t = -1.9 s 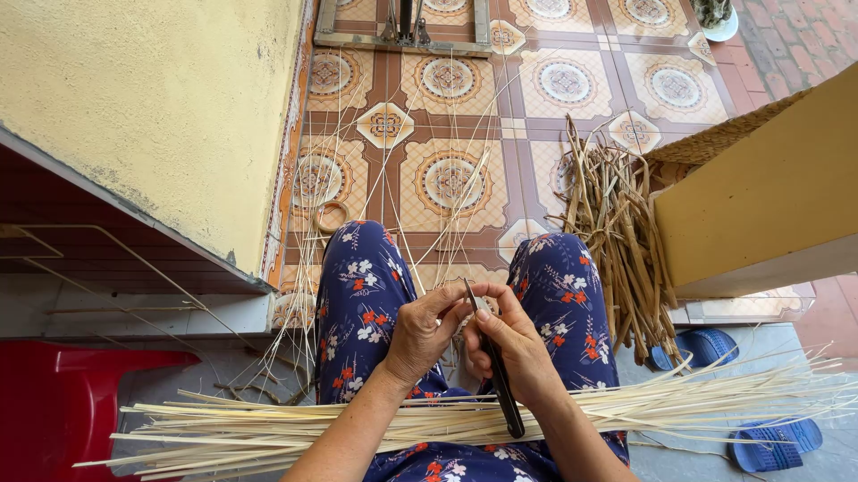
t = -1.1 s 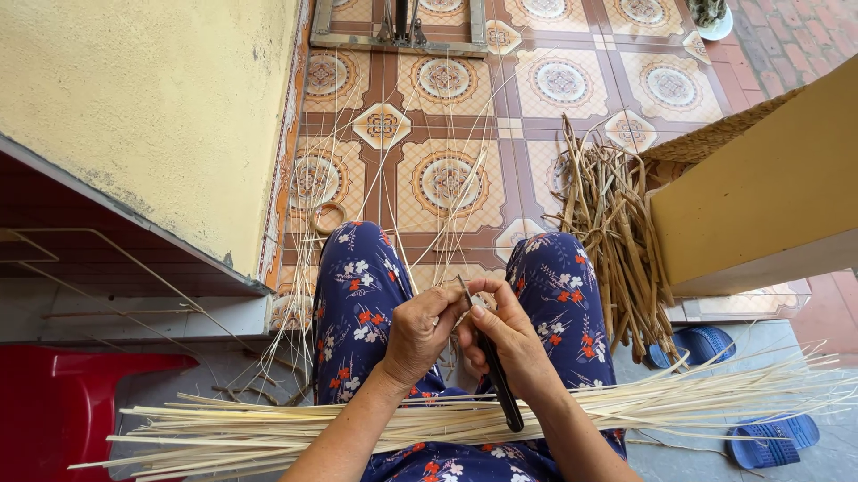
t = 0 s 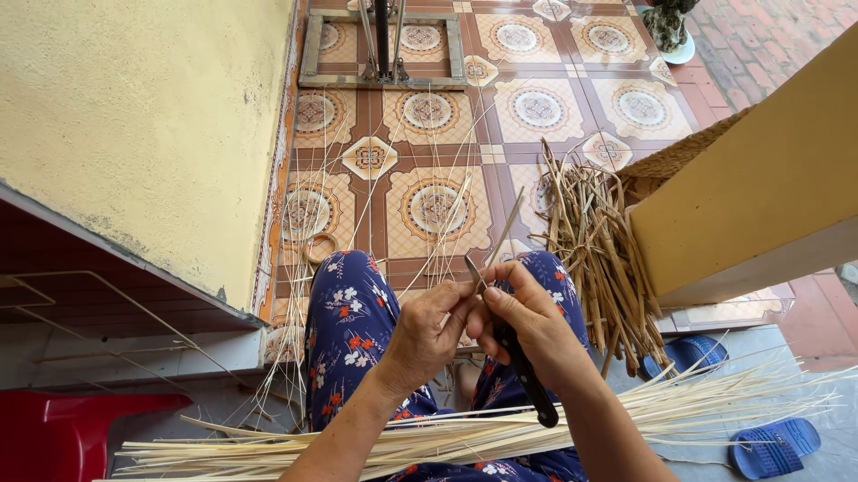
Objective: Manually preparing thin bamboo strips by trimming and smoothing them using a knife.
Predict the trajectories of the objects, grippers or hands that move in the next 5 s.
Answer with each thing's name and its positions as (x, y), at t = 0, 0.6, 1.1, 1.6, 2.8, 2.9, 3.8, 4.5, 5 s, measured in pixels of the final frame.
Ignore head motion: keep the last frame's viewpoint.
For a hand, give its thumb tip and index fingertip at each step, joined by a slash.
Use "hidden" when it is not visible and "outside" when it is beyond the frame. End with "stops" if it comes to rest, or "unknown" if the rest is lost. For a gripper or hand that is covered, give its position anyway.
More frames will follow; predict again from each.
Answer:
thin bamboo strip: (479, 284) (484, 287) (481, 292) (488, 271) (487, 260) (486, 261) (489, 259) (479, 260) (465, 265)
left hand: (474, 301)/(482, 284) (466, 314)/(476, 305) (471, 316)/(473, 312) (468, 315)/(478, 310) (470, 328)/(476, 326) (463, 319)/(474, 312) (468, 329)/(473, 333) (463, 311)/(471, 308) (459, 320)/(464, 320)
right hand: (494, 287)/(481, 286) (502, 282)/(489, 281) (495, 287)/(487, 293) (483, 289)/(479, 297) (483, 283)/(481, 289) (480, 285)/(479, 293) (486, 278)/(486, 284) (472, 296)/(470, 303) (468, 302)/(467, 308)

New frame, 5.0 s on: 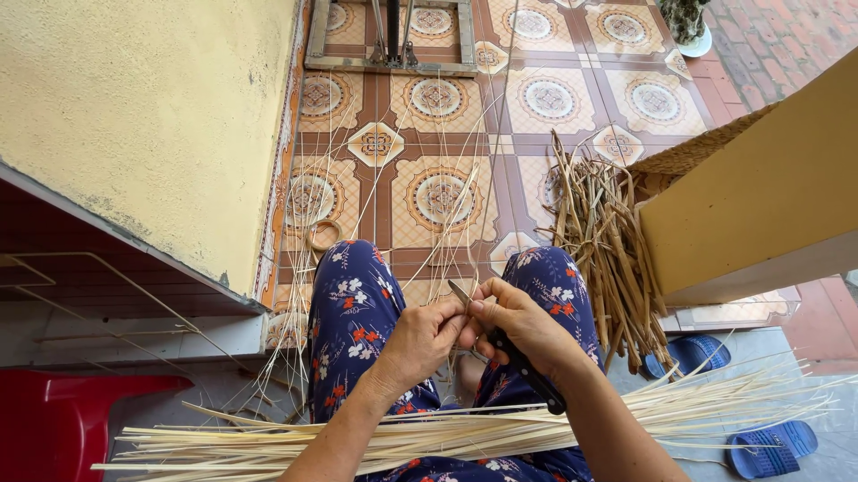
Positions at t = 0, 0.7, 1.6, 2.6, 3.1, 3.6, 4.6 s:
black-handled knife: (505, 347) (495, 376) (486, 365) (520, 236) (522, 208) (522, 248) (522, 339)
thin bamboo strip: (472, 261) (467, 276) (464, 295) (523, 211) (486, 288) (515, 317) (530, 313)
thin bamboo strip: hidden hidden hidden hidden hidden (428, 337) (402, 300)
left hand: (465, 317)/(470, 317) (465, 309)/(458, 312) (470, 292)/(467, 292) (472, 301)/(454, 286) (483, 411)/(488, 410) (491, 339)/(488, 342) (428, 285)/(421, 233)
right hand: (474, 298)/(473, 305) (458, 328)/(456, 328) (465, 327)/(465, 329) (487, 232)/(485, 242) (507, 183)/(483, 167) (535, 229)/(528, 237) (490, 334)/(484, 331)

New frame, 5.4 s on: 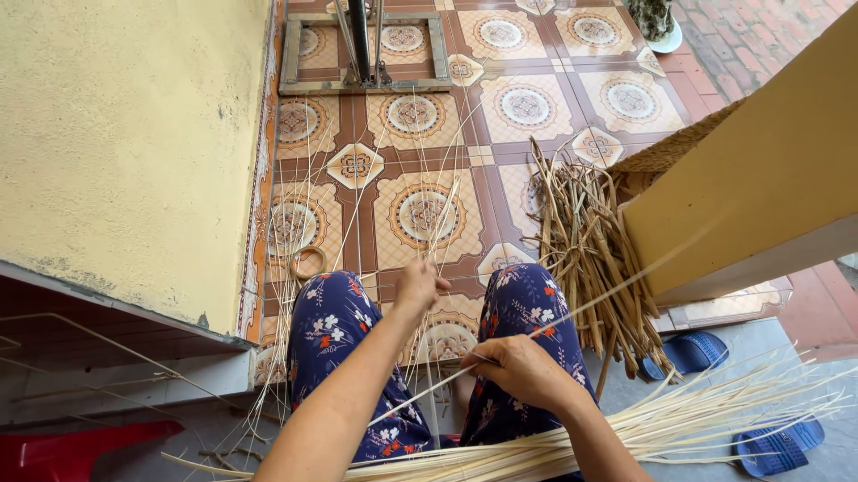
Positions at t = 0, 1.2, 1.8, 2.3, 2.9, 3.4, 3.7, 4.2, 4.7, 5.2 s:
black-handled knife: (509, 367) (542, 266) (488, 408) (500, 396) (527, 423) (513, 439) (510, 439) (511, 439) (509, 435) (518, 430)
thin bamboo strip: (516, 344) (404, 294) (457, 300) (466, 315) (465, 363) (474, 370) (472, 370) (473, 371) (473, 369) (476, 362)
left hand: (432, 267)/(439, 269) (421, 243)/(438, 240) (458, 299)/(458, 285) (471, 397)/(473, 379) (468, 374)/(468, 353) (475, 378)/(472, 358) (476, 379)/(472, 360) (474, 378)/(472, 357) (470, 379)/(471, 357) (478, 378)/(478, 361)
right hand: (473, 368)/(466, 363) (513, 257)/(515, 233) (460, 357)/(455, 360) (470, 344)/(468, 365) (525, 380)/(488, 349) (502, 385)/(481, 359) (501, 385)/(481, 359) (500, 384)/(481, 360) (498, 380)/(482, 361) (504, 373)/(487, 349)

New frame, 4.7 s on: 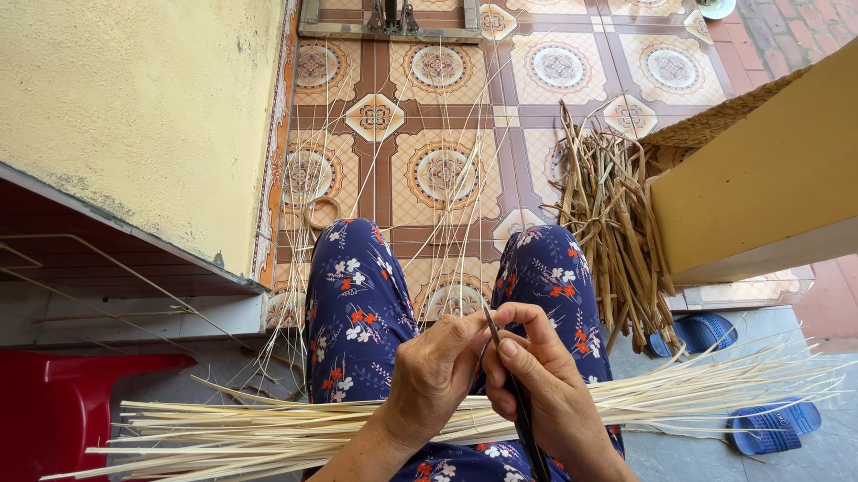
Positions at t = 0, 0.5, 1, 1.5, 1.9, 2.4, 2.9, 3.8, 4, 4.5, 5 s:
black-handled knife: (516, 394) (526, 388) (522, 382) (511, 386) (491, 346) (497, 348) (508, 354) (510, 348) (512, 346) (525, 341) (491, 363)
thin bamboo strip: (484, 327) (489, 319) (487, 303) (487, 289) (473, 290) (471, 300) (481, 313) (481, 317) (481, 321) (488, 315) (463, 329)
left hand: (480, 336)/(484, 313) (490, 335)/(491, 318) (479, 322)/(483, 306) (484, 302)/(477, 288) (437, 293)/(461, 287) (450, 342)/(462, 359) (445, 367)/(465, 394) (458, 349)/(467, 370) (441, 379)/(448, 399) (404, 412)/(408, 433) (449, 342)/(461, 349)
right hand: (509, 339)/(493, 320) (517, 331)/(501, 307) (508, 324)/(494, 305) (492, 319)/(479, 308) (477, 314)/(469, 300) (471, 324)/(483, 299) (490, 318)/(481, 296) (488, 326)/(483, 302) (495, 320)/(488, 299) (506, 305)/(501, 290) (469, 340)/(461, 317)

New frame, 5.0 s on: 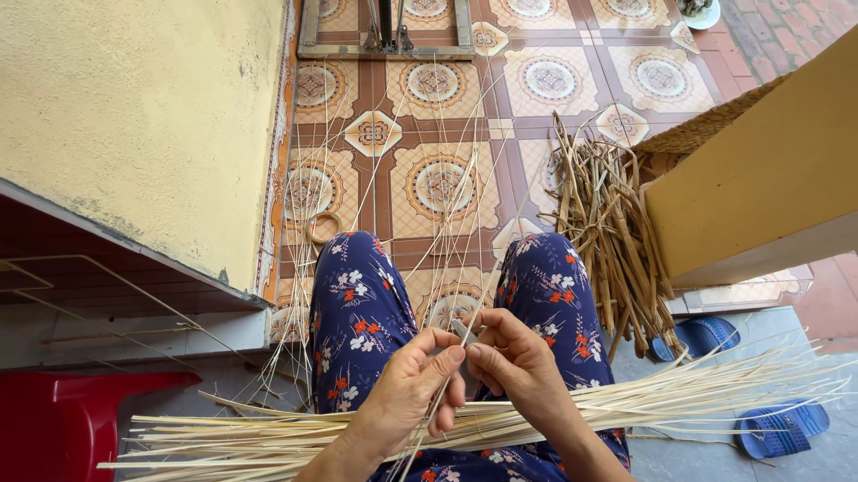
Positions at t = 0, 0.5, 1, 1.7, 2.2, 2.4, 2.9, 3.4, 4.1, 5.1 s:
black-handled knife: (496, 368) (508, 359) (509, 355) (511, 355) (527, 350) (516, 352) (515, 359) (526, 354) (524, 351) (519, 346)
thin bamboo strip: (468, 335) (474, 340) (475, 344) (478, 338) (481, 343) (473, 346) (477, 343) (470, 356) (472, 352) (454, 357)
left hand: (455, 348)/(466, 355) (440, 387)/(447, 397) (424, 415)/(433, 425) (455, 369)/(460, 380) (419, 421)/(420, 428) (431, 392)/(441, 398) (463, 359)/(470, 373) (425, 413)/(431, 426) (443, 389)/(456, 401) (410, 414)/(421, 426)
right hand: (474, 346)/(466, 324) (486, 336)/(477, 322) (489, 334)/(480, 319) (491, 333)/(482, 317) (502, 322)/(495, 310) (493, 328)/(486, 312) (491, 332)/(482, 318) (503, 321)/(496, 308) (500, 319)/(495, 308) (493, 314)/(488, 308)

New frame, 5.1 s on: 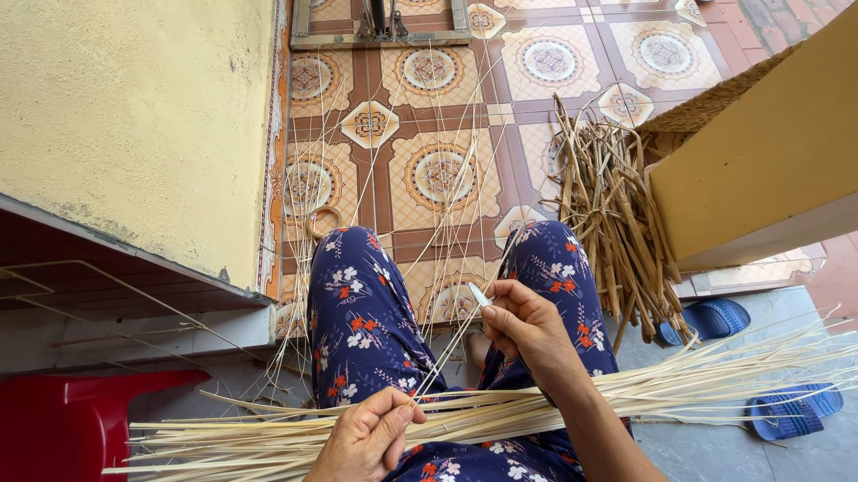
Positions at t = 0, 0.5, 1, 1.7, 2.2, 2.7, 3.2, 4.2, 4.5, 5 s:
black-handled knife: (513, 337) (530, 305) (538, 304) (508, 354) (506, 353) (506, 357) (515, 354) (524, 350) stops
thin bamboo strip: (449, 351) (460, 334) (438, 328) (476, 169) (518, 2) hidden hidden hidden hidden (463, 101)
left hand: (408, 409)/(420, 421) (435, 368)/(446, 383) (433, 340)/(445, 350) (482, 175)/(491, 174) outside unknown
right hand: (486, 306)/(481, 301) (505, 274)/(501, 268) (511, 290)/(511, 280) (478, 366)/(491, 357) (480, 368)/(483, 360) (478, 373)/(481, 362) (480, 376)/(491, 364) (483, 374)/(490, 363) stops

